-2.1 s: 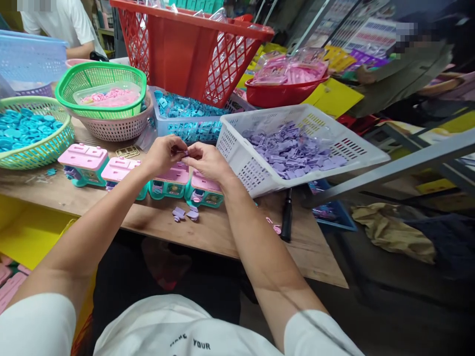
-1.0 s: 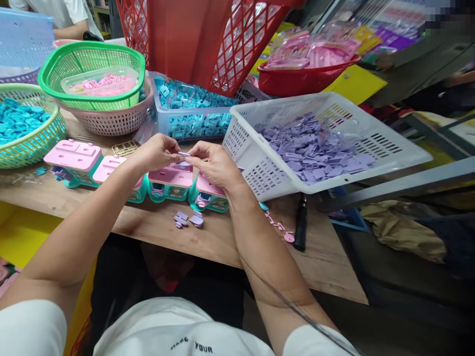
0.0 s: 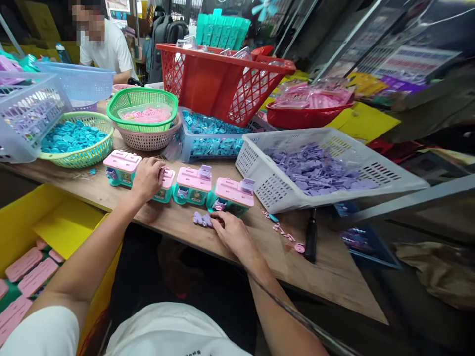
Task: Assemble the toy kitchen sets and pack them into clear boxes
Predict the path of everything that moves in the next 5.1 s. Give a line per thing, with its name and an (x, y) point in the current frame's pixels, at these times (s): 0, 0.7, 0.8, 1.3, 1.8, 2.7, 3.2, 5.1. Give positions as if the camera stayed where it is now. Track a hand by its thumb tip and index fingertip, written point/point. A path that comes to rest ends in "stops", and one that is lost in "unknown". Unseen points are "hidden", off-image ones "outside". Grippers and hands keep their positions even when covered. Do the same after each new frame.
purple plastic flap: (207, 220) (203, 205) (192, 183) (166, 165) (167, 165) hidden hidden (166, 167)
purple plastic flap: (198, 218) (198, 218) (198, 218) (198, 218) (198, 218) (135, 152) (135, 155) (128, 153)
left hand: (161, 169)/(165, 165) (200, 199)/(206, 200) (189, 179)/(194, 180) (164, 166)/(165, 165) (165, 168)/(161, 162) (133, 154)/(130, 153) (128, 161)/(131, 163) (154, 110)/(155, 116)
right hand: (212, 217)/(207, 216) (207, 200)/(206, 204) (195, 179)/(193, 183) (167, 164)/(165, 165) (170, 165)/(168, 163) (136, 156)/(133, 155) (136, 160)/(135, 163) (250, 120)/(240, 124)

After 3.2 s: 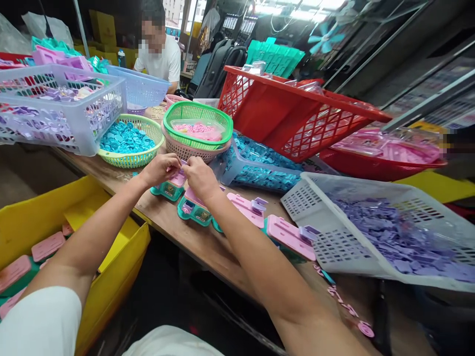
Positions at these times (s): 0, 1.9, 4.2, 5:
left hand: (178, 170)/(180, 172) (228, 126)/(223, 132) (245, 135)/(243, 133) (247, 138)/(245, 131)
right hand: (186, 170)/(182, 172) (328, 157)/(311, 158) (284, 162)/(280, 150) (264, 153)/(262, 150)

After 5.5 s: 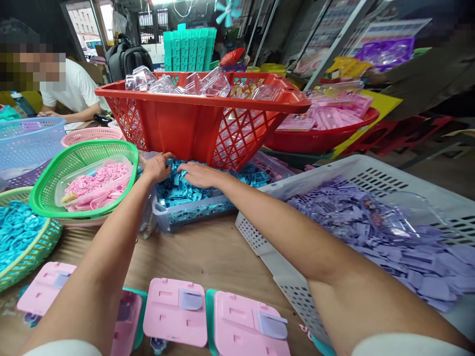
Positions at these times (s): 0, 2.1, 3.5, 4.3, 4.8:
blue rectangular flap: hidden hidden outside (241, 285) (242, 287)
left hand: (167, 167)/(172, 158) (172, 159)/(165, 160) outside (238, 291)/(236, 274) (232, 290)/(231, 276)
right hand: (184, 176)/(175, 173) (181, 164)/(179, 166) outside (248, 291)/(237, 273) (252, 311)/(243, 289)

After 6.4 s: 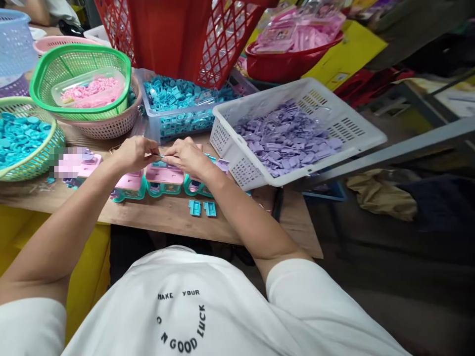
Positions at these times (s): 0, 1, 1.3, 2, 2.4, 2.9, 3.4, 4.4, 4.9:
blue rectangular flap: (195, 208) (119, 158) (118, 167) (114, 173) stops
blue rectangular flap: (210, 209) (210, 209) (203, 206) (181, 199) (166, 194) (77, 158) (81, 164) (81, 169) (81, 169)
left hand: (158, 159)/(157, 159) (123, 167)/(124, 166) (112, 164)/(115, 163) (156, 211)/(164, 203) (158, 210)/(162, 194) (70, 163)/(74, 156) (75, 161)/(77, 161) (45, 160)/(41, 160) (47, 161)/(47, 160)
right hand: (162, 159)/(165, 160) (122, 163)/(119, 162) (118, 162)/(115, 163) (181, 214)/(179, 206) (159, 204)/(155, 194) (75, 163)/(78, 161) (77, 165)/(80, 163) unknown

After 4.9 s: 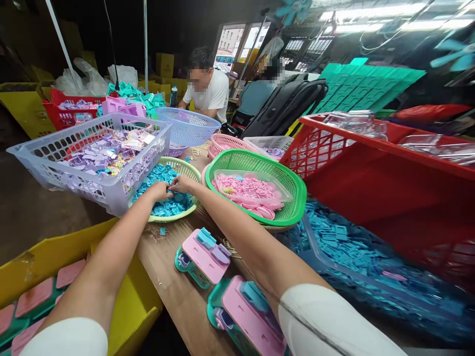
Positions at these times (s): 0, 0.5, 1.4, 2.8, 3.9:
right hand: (170, 190)/(171, 189) (178, 197)/(178, 196) (173, 170)/(169, 178) (176, 199)/(177, 199) (177, 193)/(177, 193)

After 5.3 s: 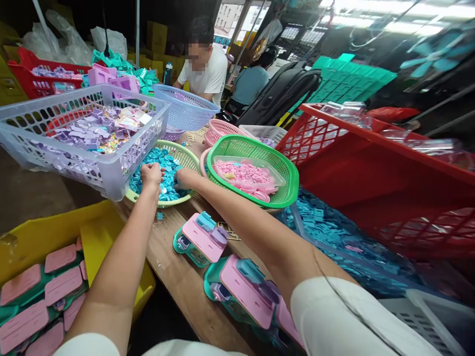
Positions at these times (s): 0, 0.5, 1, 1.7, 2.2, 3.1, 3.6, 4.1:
handful of blue oval pieces: (160, 176) hidden hidden hidden hidden outside outside outside
left hand: (157, 163)/(159, 165) (194, 134)/(180, 137) (164, 162)/(161, 160) unknown
right hand: (172, 189)/(175, 184) (164, 173)/(176, 173) (165, 164)/(177, 164) (192, 169)/(198, 168) outside outside outside outside

